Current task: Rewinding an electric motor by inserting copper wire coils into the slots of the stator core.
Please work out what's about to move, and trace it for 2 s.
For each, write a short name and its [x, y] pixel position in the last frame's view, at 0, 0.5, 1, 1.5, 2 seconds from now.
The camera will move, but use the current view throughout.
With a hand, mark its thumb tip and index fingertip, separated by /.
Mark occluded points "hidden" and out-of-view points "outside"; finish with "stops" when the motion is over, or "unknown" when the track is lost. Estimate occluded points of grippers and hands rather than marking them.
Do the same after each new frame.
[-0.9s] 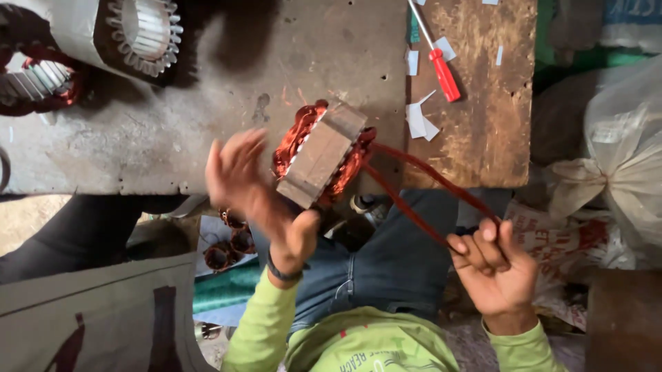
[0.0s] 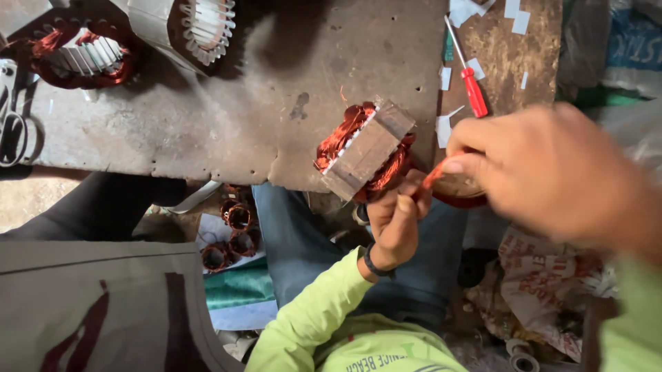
steel stator core with copper windings: [366, 152] [366, 152] [360, 151] [368, 167] [370, 164]
loose copper wire coil: [439, 184] [418, 178] [424, 169] [425, 157] hidden
left hand: [415, 209]/[431, 203] [386, 219]/[398, 185] [332, 191]/[281, 116] [279, 160]/[297, 161] [356, 189]/[383, 167]
right hand: [452, 194]/[466, 192] [392, 185]/[412, 121] [394, 173]/[438, 102] [406, 163]/[439, 96] [436, 142]/[415, 106]

